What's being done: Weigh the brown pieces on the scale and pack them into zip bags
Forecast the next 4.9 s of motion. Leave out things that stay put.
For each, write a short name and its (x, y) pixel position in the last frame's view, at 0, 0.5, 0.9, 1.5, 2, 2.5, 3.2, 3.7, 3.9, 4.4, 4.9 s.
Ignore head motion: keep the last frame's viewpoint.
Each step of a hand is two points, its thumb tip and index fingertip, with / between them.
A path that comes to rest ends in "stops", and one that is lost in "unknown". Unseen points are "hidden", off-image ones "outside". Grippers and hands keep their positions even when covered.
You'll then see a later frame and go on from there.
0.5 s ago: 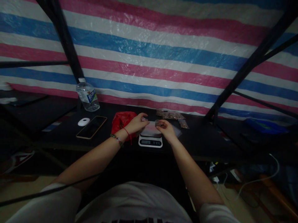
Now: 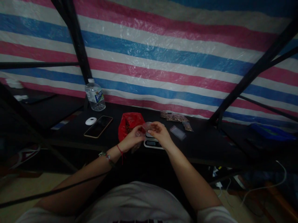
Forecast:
small clear plastic cup: (149, 127) (147, 138) (149, 137) (159, 131) hidden hidden hidden hidden hidden hidden hidden
clear zip bag: (139, 136) (144, 141) (142, 140) (141, 138) (139, 149) (147, 133) (148, 138) (148, 140) (149, 139) stops
left hand: (145, 137)/(144, 126) (149, 146)/(149, 132) (148, 144)/(146, 132) (147, 142)/(146, 131) (147, 146)/(150, 134) (148, 142)/(148, 140) (148, 140)/(149, 135) (144, 133)/(144, 133) stops
right hand: (148, 132)/(150, 126) (149, 140)/(145, 131) (150, 144)/(146, 129) (157, 132)/(158, 125) (148, 147)/(143, 144) (153, 134)/(153, 133) (150, 134)/(150, 136) (150, 134)/(150, 134) (151, 132)/(151, 133) stops

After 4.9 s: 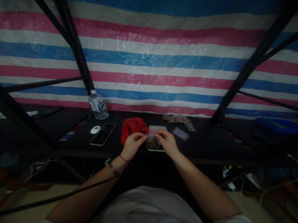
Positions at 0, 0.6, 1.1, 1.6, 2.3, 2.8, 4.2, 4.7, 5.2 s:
clear zip bag: (153, 141) (150, 145) (149, 147) (151, 143) (186, 114) (183, 122) stops
left hand: (147, 137)/(146, 138) (148, 141)/(148, 140) (148, 142)/(149, 143) (145, 138)/(145, 139) (138, 133)/(137, 134) (133, 137)/(138, 138) (120, 148)/(131, 147) (133, 128)/(138, 125) (138, 130)/(138, 130)
right hand: (155, 134)/(155, 137) (151, 139)/(151, 139) (150, 141)/(149, 144) (155, 135)/(154, 138) (185, 116)/(187, 118) (186, 127)/(187, 126) (206, 156)/(202, 158) (157, 135)/(157, 125) (159, 133)/(158, 128)

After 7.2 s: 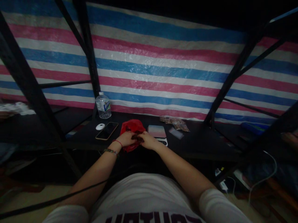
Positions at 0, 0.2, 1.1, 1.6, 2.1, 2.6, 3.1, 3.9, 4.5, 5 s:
small clear plastic cup: (139, 138) (139, 136) (137, 136) (135, 137) (136, 135) (139, 133) (141, 132) (150, 132) (151, 136) (156, 131)
left hand: (137, 141)/(137, 138) (137, 140)/(137, 138) (131, 142)/(132, 139) (134, 140)/(134, 139) (135, 136)/(136, 135) (132, 136)/(134, 136) (134, 139)/(136, 138) (133, 138)/(136, 138) (148, 136)/(150, 136) (154, 132)/(154, 132)
right hand: (141, 143)/(136, 138) (141, 140)/(137, 135) (142, 135)/(138, 135) (137, 139)/(135, 138) (137, 139)/(135, 137) (138, 137)/(138, 131) (139, 136)/(139, 131) (149, 136)/(149, 129) (146, 141)/(146, 136) (150, 134)/(151, 130)

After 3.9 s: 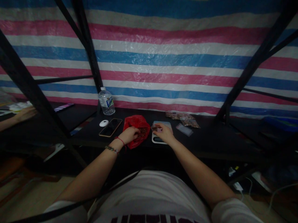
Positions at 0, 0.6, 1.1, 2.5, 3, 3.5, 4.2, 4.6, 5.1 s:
small clear plastic cup: (156, 129) (156, 133) (161, 128) (173, 125) (174, 124) (175, 123) (167, 124) (163, 126) (162, 126)
left hand: (137, 135)/(141, 134) (153, 133)/(155, 132) (160, 129)/(160, 129) (171, 153)/(173, 141) (154, 122)/(155, 122) (151, 124)/(151, 125) (149, 123)/(149, 125) (138, 135)/(143, 136) (140, 137)/(142, 137)
right hand: (154, 132)/(154, 125) (150, 138)/(151, 132) (155, 131)/(156, 126) (169, 127)/(171, 124) (170, 126)/(171, 123) (170, 125)/(171, 121) (164, 127)/(165, 122) (162, 127)/(164, 122) (173, 123)/(174, 117)

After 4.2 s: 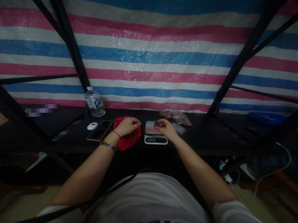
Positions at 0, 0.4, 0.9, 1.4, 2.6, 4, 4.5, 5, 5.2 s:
small clear plastic cup: (159, 125) (156, 126) (155, 126) (155, 126) (155, 126) (151, 126) (160, 123) (164, 122) (164, 122)
left hand: (140, 124)/(140, 126) (129, 137)/(136, 138) (132, 139)/(134, 138) (134, 138)/(137, 138) (129, 132)/(133, 131) (132, 130)/(135, 129) (133, 132)/(134, 132) stops
right hand: (156, 127)/(158, 122) (155, 127)/(157, 121) (165, 122)/(167, 117) (168, 121)/(168, 118) (174, 129)/(175, 127) (151, 129)/(150, 121) (157, 127)/(159, 121) (161, 124)/(162, 120) (161, 124)/(163, 119)

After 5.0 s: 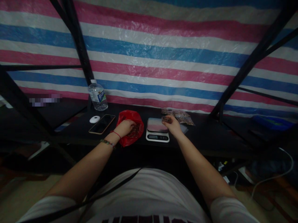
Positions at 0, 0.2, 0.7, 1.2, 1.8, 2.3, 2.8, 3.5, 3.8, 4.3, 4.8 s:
small clear plastic cup: (167, 120) (167, 119) (160, 123) (160, 123) (149, 123) (138, 123) (134, 128) (133, 127) (133, 126) stops
left hand: (133, 126)/(136, 126) (134, 126)/(136, 127) (130, 127)/(136, 127) (140, 130)/(140, 128) (139, 120)/(136, 123) (128, 117)/(125, 118) (125, 116)/(125, 119) (126, 114)/(128, 117) (128, 118)/(128, 116) (124, 112)/(131, 116) (124, 109)/(135, 115)
right hand: (163, 122)/(165, 117) (164, 122)/(166, 117) (160, 123)/(162, 117) (173, 117)/(173, 114) unknown

